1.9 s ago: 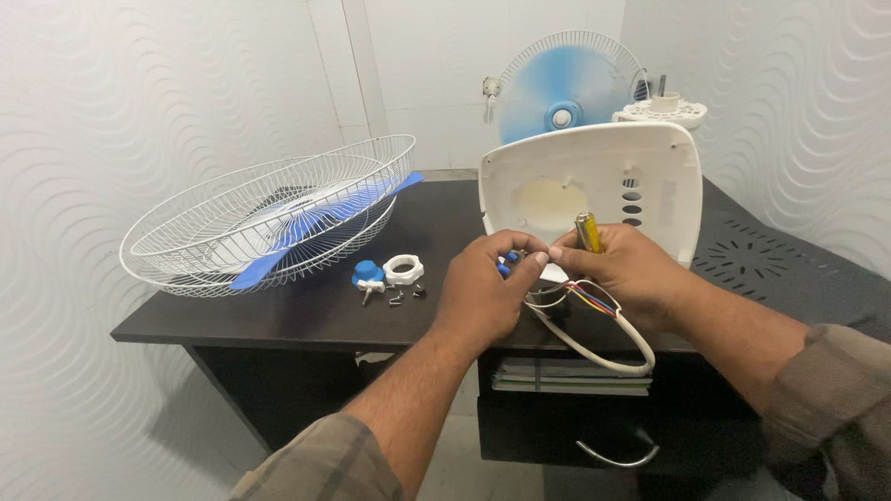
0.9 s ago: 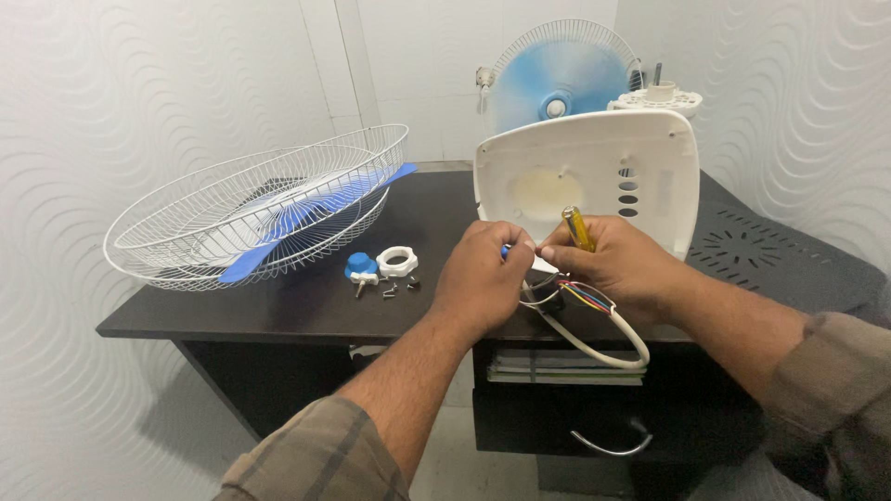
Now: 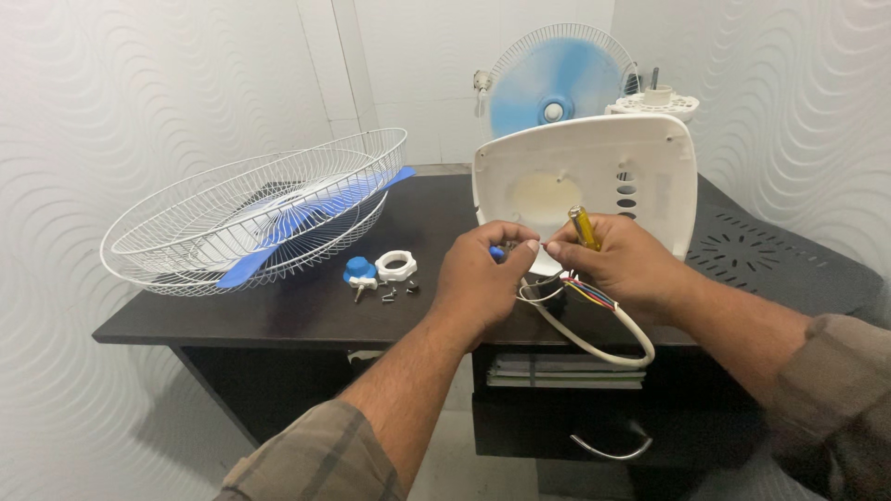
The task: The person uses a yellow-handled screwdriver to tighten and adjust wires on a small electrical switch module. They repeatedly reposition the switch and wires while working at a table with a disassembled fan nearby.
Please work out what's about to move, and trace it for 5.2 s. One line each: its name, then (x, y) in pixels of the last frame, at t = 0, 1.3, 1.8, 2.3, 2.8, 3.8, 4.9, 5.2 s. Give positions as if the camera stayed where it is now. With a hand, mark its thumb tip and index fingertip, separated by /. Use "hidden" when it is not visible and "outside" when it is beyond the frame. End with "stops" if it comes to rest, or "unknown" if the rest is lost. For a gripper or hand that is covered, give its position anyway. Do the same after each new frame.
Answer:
yellow-handled screwdriver: (583, 228) (593, 232) (600, 232) (599, 235) (600, 238) (597, 246) (592, 252) (599, 244)
white cable with colored wires: (615, 309) (616, 324) (604, 315) (603, 316) (590, 322) (587, 322) (572, 329) (569, 321)
left hand: (535, 247)/(536, 246) (544, 253)/(538, 254) (538, 249)/(538, 255) (539, 240)/(539, 247) (535, 245)/(534, 247) (534, 256)/(537, 243) (525, 251)/(526, 264) (534, 256)/(527, 249)
right hand: (552, 247)/(551, 259) (563, 253)/(556, 257) (568, 253)/(554, 255) (567, 252)/(557, 264) (562, 255)/(556, 264) (560, 263)/(556, 276) (558, 269)/(558, 277) (562, 258)/(558, 265)

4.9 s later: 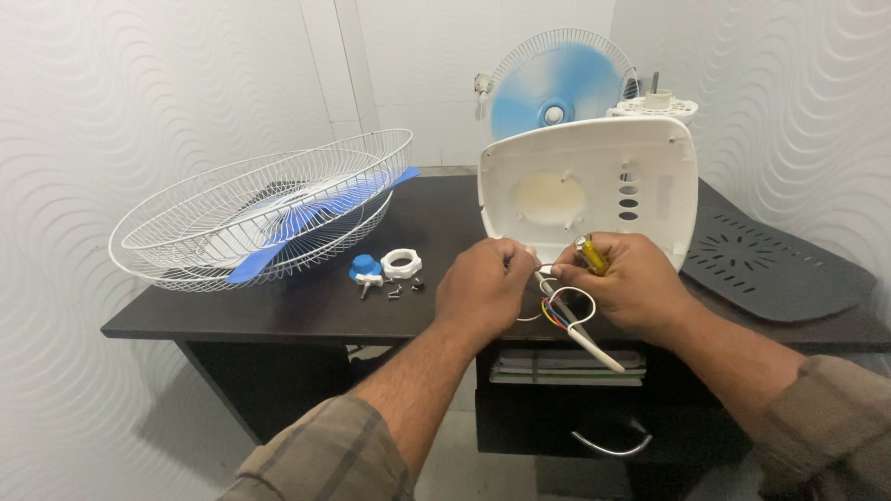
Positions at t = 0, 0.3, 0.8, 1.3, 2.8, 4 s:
switch module with blue buttons: (507, 261) (508, 262) (513, 262) (516, 280) (530, 265) (534, 268)
white cable with colored wires: (572, 330) (570, 322) (578, 329) (580, 325) (603, 315) (601, 315)
left hand: (528, 253)/(528, 266) (537, 258)/(529, 251) (539, 254)/(534, 254) (508, 247)/(511, 219) (532, 241)/(525, 214) (527, 252)/(537, 239)

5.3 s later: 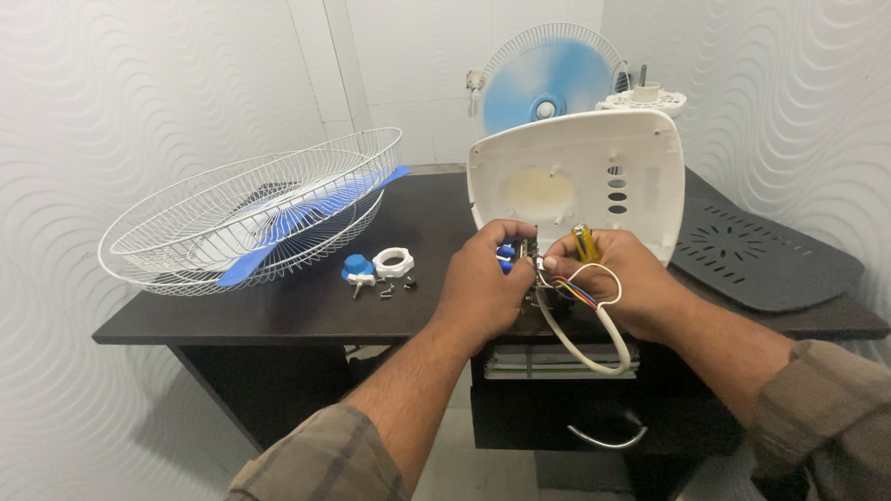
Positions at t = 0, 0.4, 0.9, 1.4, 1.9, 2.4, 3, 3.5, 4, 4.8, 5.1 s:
yellow-handled screwdriver: (586, 244) (584, 243) (580, 244) (580, 244) (575, 244) (576, 242) (580, 242) (578, 240) (590, 236) (627, 230) (616, 226)
white cable with colored wires: (600, 310) (599, 311) (595, 319) (589, 316) (595, 312) (595, 313) (589, 309) (596, 307) (585, 306) stops
left hand: (531, 260)/(528, 235) (524, 248)/(523, 231) (530, 252)/(520, 241) (529, 254)/(519, 237) (532, 254)/(521, 239) (533, 252)/(522, 237) (527, 251)/(517, 232) (523, 251)/(518, 231) (523, 254)/(513, 232) stops
right hand: (545, 261)/(545, 272) (543, 258)/(544, 269) (542, 261)/(544, 269) (542, 263)/(540, 265) (539, 262)/(540, 270) (539, 262)/(541, 269) (541, 259)/(541, 259) (541, 259)/(541, 267) (557, 254)/(555, 239) (580, 235)/(575, 241) (577, 230)/(570, 228)

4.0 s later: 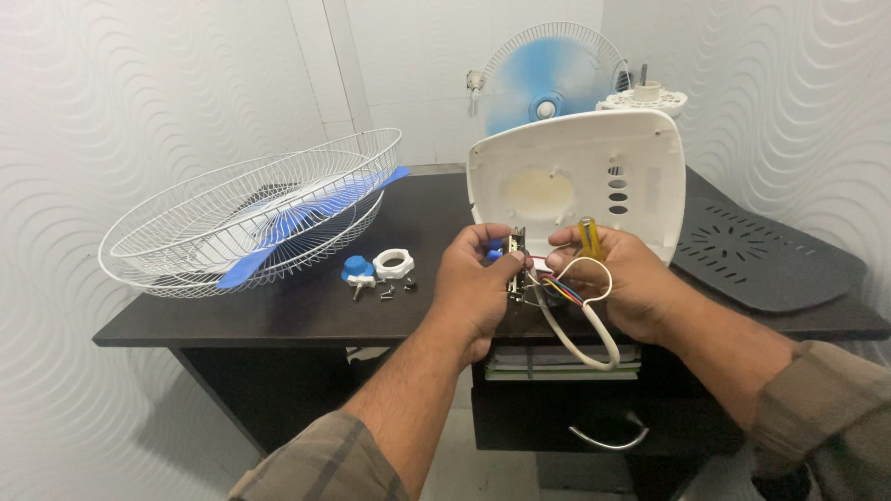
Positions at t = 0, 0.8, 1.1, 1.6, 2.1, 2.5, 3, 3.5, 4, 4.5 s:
yellow-handled screwdriver: (590, 238) (627, 232) (616, 228) (596, 236) (590, 237) (588, 239) (587, 240) (586, 239) (581, 241) (578, 249)
switch module with blue buttons: (514, 262) (511, 261) (513, 260) (515, 257) (517, 256) (517, 258) (518, 258) (520, 258) (520, 261) (490, 270)
white cable with colored wires: (585, 308) (581, 305) (583, 304) (578, 309) (577, 311) (577, 310) (574, 311) (571, 312) (574, 310) (561, 293)
left hand: (523, 256)/(513, 234) (521, 254)/(509, 232) (522, 257)/(508, 234) (516, 249)/(504, 229) (518, 245)/(507, 225) (521, 248)/(506, 227) (519, 246)/(508, 227) (516, 247)/(507, 228) (520, 250)/(507, 230) (499, 278)/(489, 258)
right hand: (557, 256)/(555, 241) (580, 237)/(575, 243) (577, 232)/(570, 230) (551, 258)/(546, 257) (546, 258)/(542, 258) (547, 256)/(541, 258) (543, 260)/(541, 262) (542, 258)/(541, 260) (542, 264)/(539, 264) (547, 263)/(546, 263)

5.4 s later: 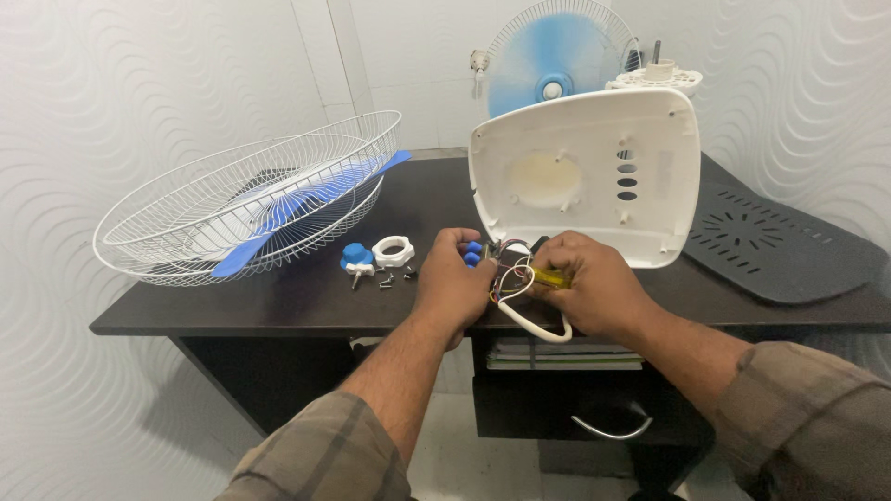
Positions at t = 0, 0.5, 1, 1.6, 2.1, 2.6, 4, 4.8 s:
yellow-handled screwdriver: (548, 278) (553, 272) (554, 264) (555, 253) (561, 248) (560, 245) (555, 250) (554, 250)
switch module with blue buttons: (487, 263) (491, 265) (494, 267) (492, 267) (486, 254) (496, 260) (496, 238) (492, 242)
left hand: (493, 263)/(474, 238) (489, 256)/(480, 238) (491, 262)/(478, 244) (473, 238)/(475, 245) (510, 232)/(496, 230) (529, 253)/(529, 245) (514, 260)/(519, 262) (515, 255)/(511, 262)
right hand: (528, 292)/(532, 276) (530, 287)/(532, 278) (532, 275)/(533, 275) (529, 268)/(525, 263) (539, 262)/(543, 246) (541, 266)/(535, 260) (533, 269)/(525, 270) (534, 269)/(526, 269)

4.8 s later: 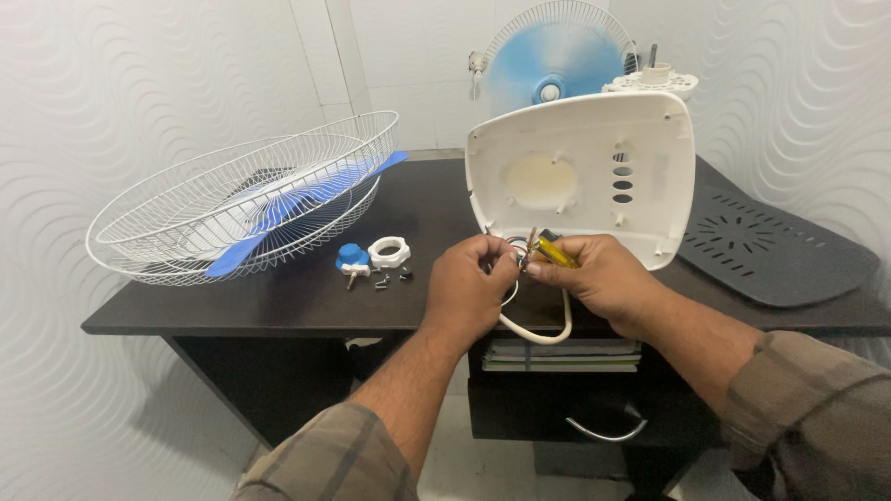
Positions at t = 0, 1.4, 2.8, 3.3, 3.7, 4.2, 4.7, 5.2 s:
right hand: (533, 270)/(525, 270) (532, 271)/(528, 284) (529, 277)/(528, 283) (527, 278)/(530, 289) (527, 277)/(524, 287) stops

